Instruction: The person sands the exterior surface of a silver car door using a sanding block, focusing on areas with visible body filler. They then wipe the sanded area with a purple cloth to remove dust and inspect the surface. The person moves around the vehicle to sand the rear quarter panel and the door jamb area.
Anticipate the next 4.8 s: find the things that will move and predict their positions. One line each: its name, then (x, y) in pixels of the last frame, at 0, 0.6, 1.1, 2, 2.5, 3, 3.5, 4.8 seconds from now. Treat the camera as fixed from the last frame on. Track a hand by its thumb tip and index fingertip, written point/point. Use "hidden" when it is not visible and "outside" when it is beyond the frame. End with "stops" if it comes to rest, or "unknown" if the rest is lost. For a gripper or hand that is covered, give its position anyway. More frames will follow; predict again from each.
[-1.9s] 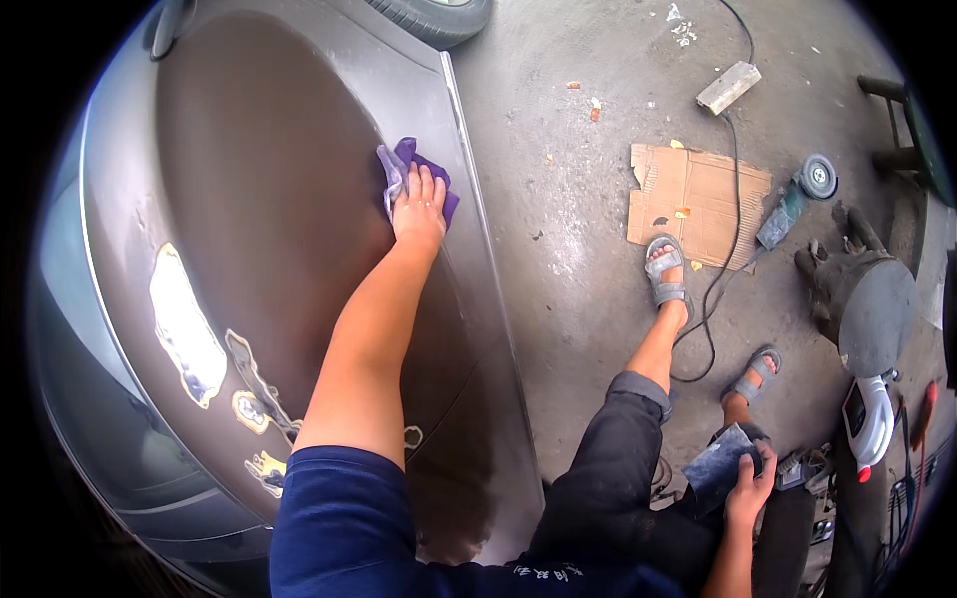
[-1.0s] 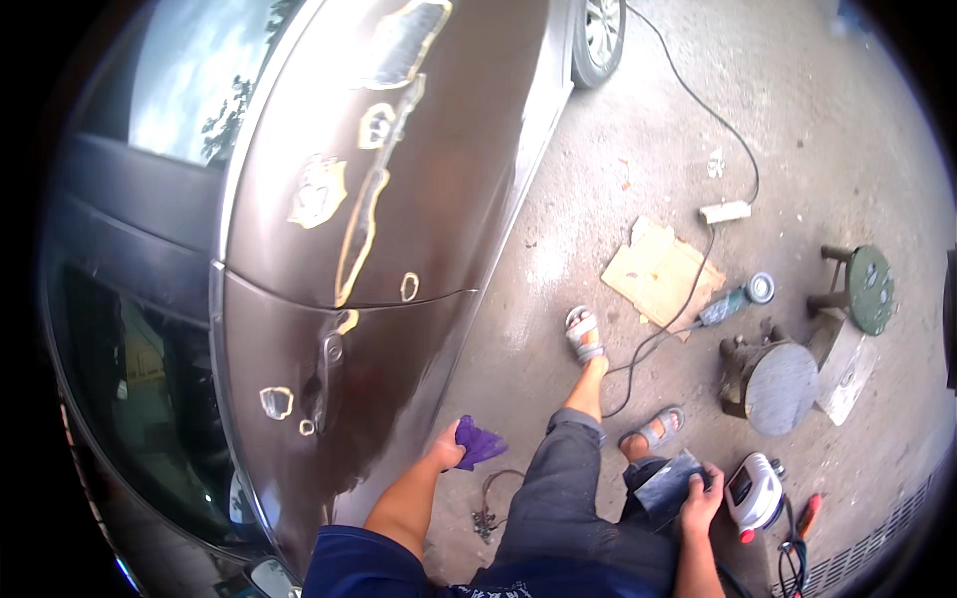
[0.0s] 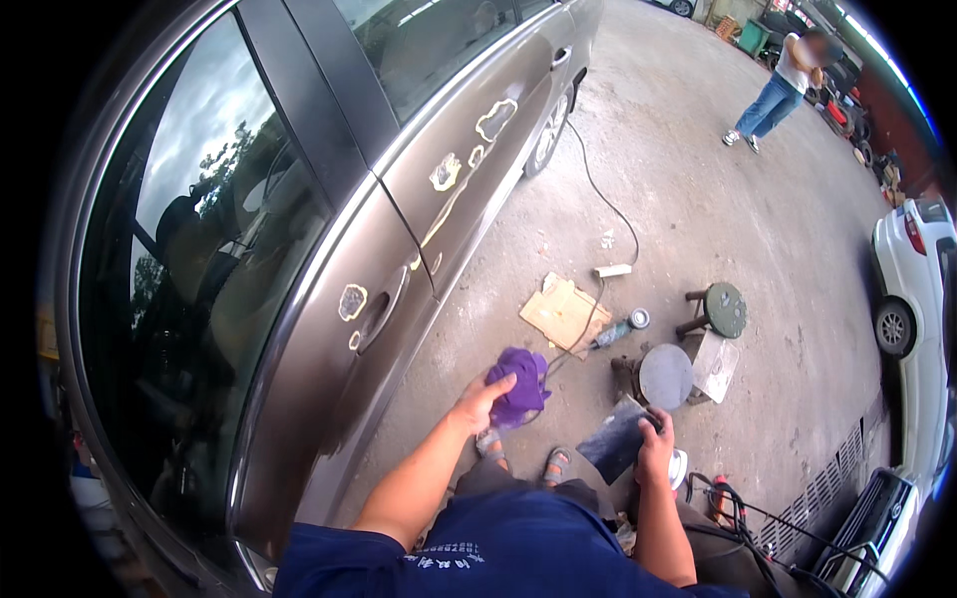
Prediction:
purple cloth: (519, 386) (586, 423) (587, 420) (468, 472) (333, 310) (373, 298) (399, 270) (405, 296)
flat gray sanding block: (616, 440) (611, 487) (609, 486) (629, 455) (613, 494) (576, 512) (583, 529) (561, 538)
left hand: (512, 376)/(520, 368) (578, 398)/(590, 390) (582, 422)/(580, 391) (463, 465)/(457, 444) (332, 333)/(346, 308) (376, 310)/(388, 298) (396, 285)/(406, 277) (407, 320)/(411, 307)
right hand: (641, 420)/(645, 407) (604, 446)/(597, 416) (602, 449)/(592, 430) (626, 421)/(611, 411) (627, 461)/(619, 459) (598, 484)/(590, 482) (604, 502)/(597, 501) (580, 513)/(573, 513)

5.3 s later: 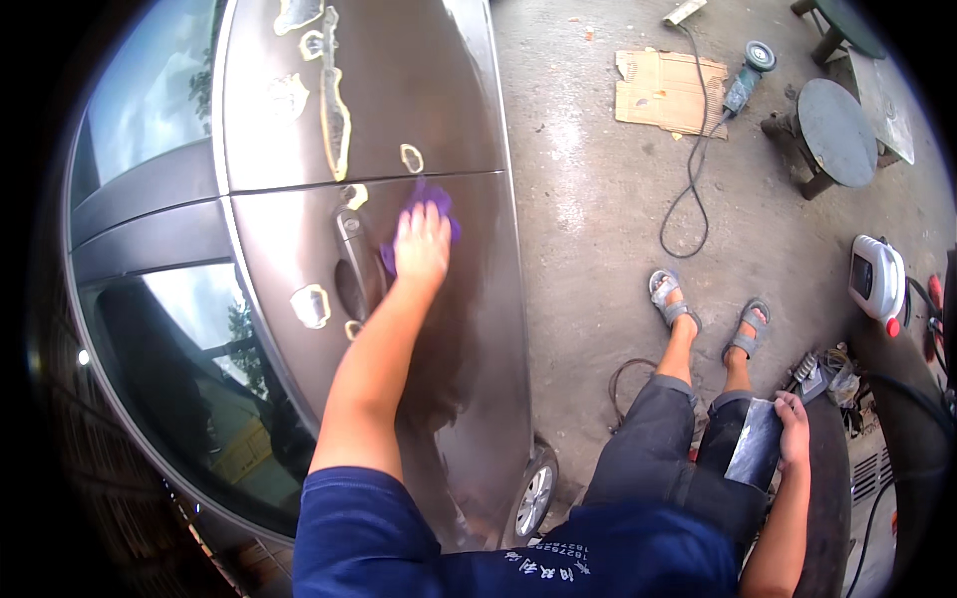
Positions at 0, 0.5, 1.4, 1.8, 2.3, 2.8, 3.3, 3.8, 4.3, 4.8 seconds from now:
purple cloth: (425, 218) (451, 348) (336, 362) (347, 303) (364, 325) (429, 272) (403, 247) (424, 265) (547, 417) (615, 475)
flat gray sanding block: (755, 444) (758, 444) (765, 443) (732, 455) (734, 454) (740, 457) (767, 461) (776, 458) (776, 443) (797, 371)
left hand: (444, 242)/(444, 226) (471, 363)/(469, 349) (346, 376)/(341, 347) (371, 304)/(369, 295) (375, 333)/(369, 309) (437, 284)/(408, 265) (433, 250)/(384, 267) (435, 281)/(407, 257) (530, 415)/(522, 392) (604, 482)/(596, 469)
right hand: (780, 403)/(774, 397) (783, 402)/(775, 396) (780, 396)/(774, 388) (755, 415)/(749, 407) (760, 416)/(753, 407) (762, 417)/(755, 412) (780, 421)/(777, 413) (788, 420)/(784, 413) (789, 401)/(786, 391) (801, 330)/(798, 293)

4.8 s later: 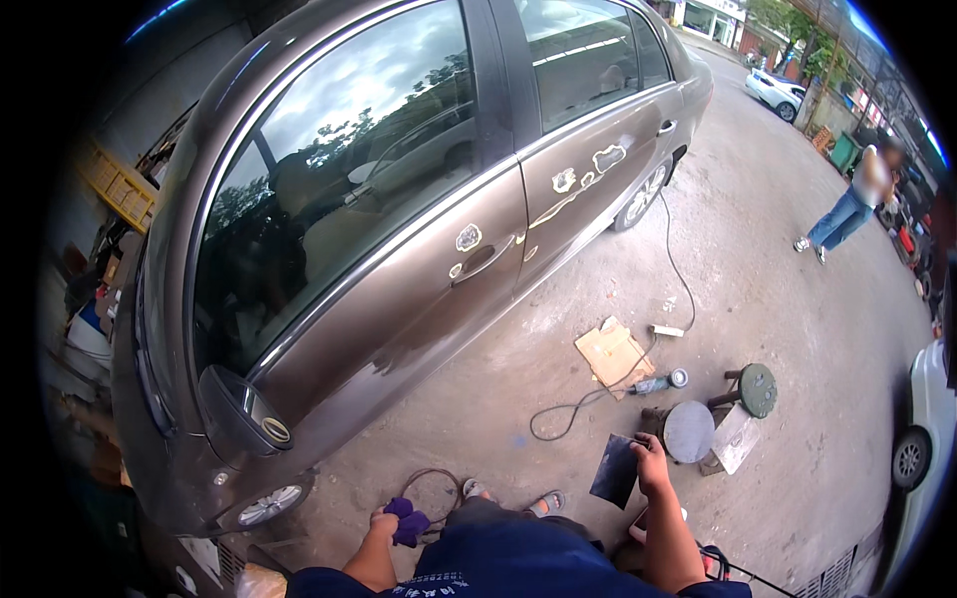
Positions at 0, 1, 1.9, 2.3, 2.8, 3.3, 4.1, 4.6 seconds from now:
purple cloth: (405, 520) (404, 504) (559, 371) (602, 339) (607, 291) (637, 267) (691, 213) (676, 208)
flat gray sanding block: (616, 471) (641, 517) (694, 435) (704, 422) (705, 435) (721, 423) (780, 315) (794, 277)
left hand: (395, 518)/(391, 506) (397, 501)/(395, 488) (550, 372)/(546, 356) (596, 335)/(593, 324) (606, 282)/(603, 282) (634, 256)/(629, 257) (690, 208)/(683, 209) (674, 203)/(666, 205)
right hand: (630, 445)/(633, 435) (664, 509)/(674, 506) (709, 422)/(709, 420) (717, 409)/(717, 410) (722, 427)/(722, 429) (735, 414)/(733, 416) (791, 307)/(790, 310) (797, 268)/(795, 270)

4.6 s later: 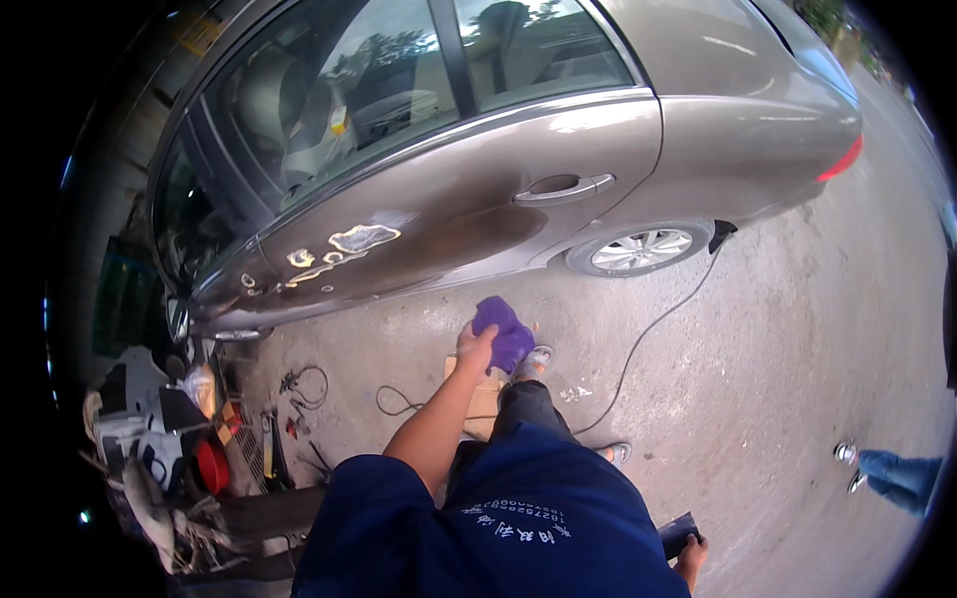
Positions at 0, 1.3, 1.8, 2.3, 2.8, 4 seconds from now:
purple cloth: (502, 332) (390, 217) (503, 149) (399, 168) (643, 121) (527, 142)
flat gray sanding block: (677, 535) (777, 370) (772, 368) (767, 366) (776, 393) (806, 396)
left hand: (493, 325)/(490, 318) (403, 202)/(383, 223) (541, 146)/(505, 133) (429, 168)/(402, 160) (665, 141)/(662, 112) (536, 134)/(495, 153)
right hand: (693, 532)/(696, 529) (787, 369)/(789, 365) (777, 382)/(782, 380) (778, 359)/(780, 358) (783, 393)/(786, 393) (795, 399)/(797, 394)

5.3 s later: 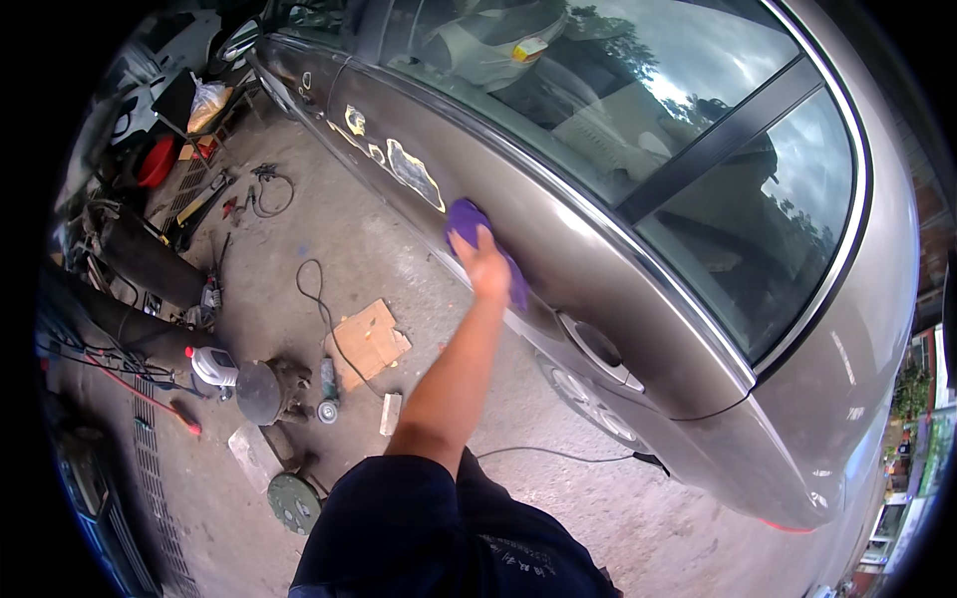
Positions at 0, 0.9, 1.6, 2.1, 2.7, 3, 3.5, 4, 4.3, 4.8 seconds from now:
purple cloth: (478, 242) (429, 213) (550, 351) (378, 460) (358, 533) (345, 548) (364, 557) (449, 557) (523, 556) (678, 531)
flat gray sanding block: hidden hidden (613, 524) (607, 548) (599, 550) (579, 572) outside outside outside outside
left hand: (481, 230)/(458, 233) (419, 198)/(411, 204) (541, 337)/(541, 323) (372, 451)/(372, 444) (352, 527)/(350, 519) (338, 544)/(333, 535) (365, 552)/(359, 544) (458, 553)/(450, 541) (536, 556)/(528, 544) (685, 533)/(682, 525)
right hand: (602, 578)/(608, 577) (607, 517)/(614, 515) (621, 523)/(627, 521) (611, 555)/(616, 552) (600, 554)/(607, 552) (594, 565)/(600, 564) outside outside outside outside

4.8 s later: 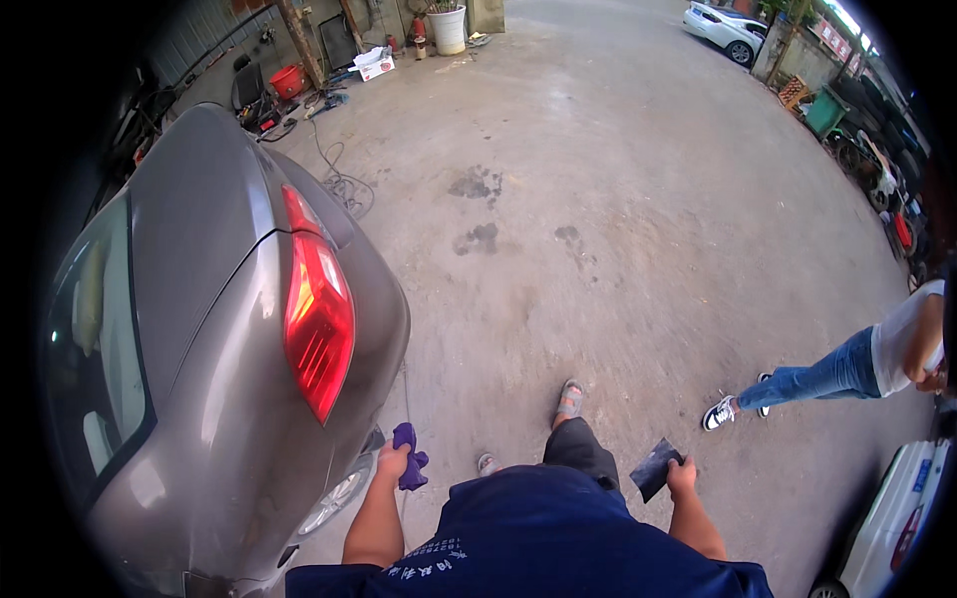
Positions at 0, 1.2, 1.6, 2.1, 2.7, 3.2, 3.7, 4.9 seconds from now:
purple cloth: (410, 456) (412, 226) (406, 207) (385, 181) (274, 98) (251, 109) (218, 141) (160, 217)
flat gray sanding block: (655, 469) (612, 191) (550, 140) (468, 93) (406, 92) (296, 86) (227, 117) (155, 214)
left hand: (412, 447)/(409, 443) (410, 217)/(404, 228) (402, 198)/(400, 211) (377, 178)/(377, 189) (266, 99)/(269, 103) (249, 109)/(247, 113) (219, 141)/(216, 142) (159, 216)/(160, 221)
right hand: (672, 464)/(680, 462) (616, 184)/(624, 185) (553, 133)/(559, 136) (468, 86)/(472, 86) (405, 88)/(410, 87) (297, 81)/(297, 82) (223, 115)/(223, 118) (156, 211)/(158, 210)

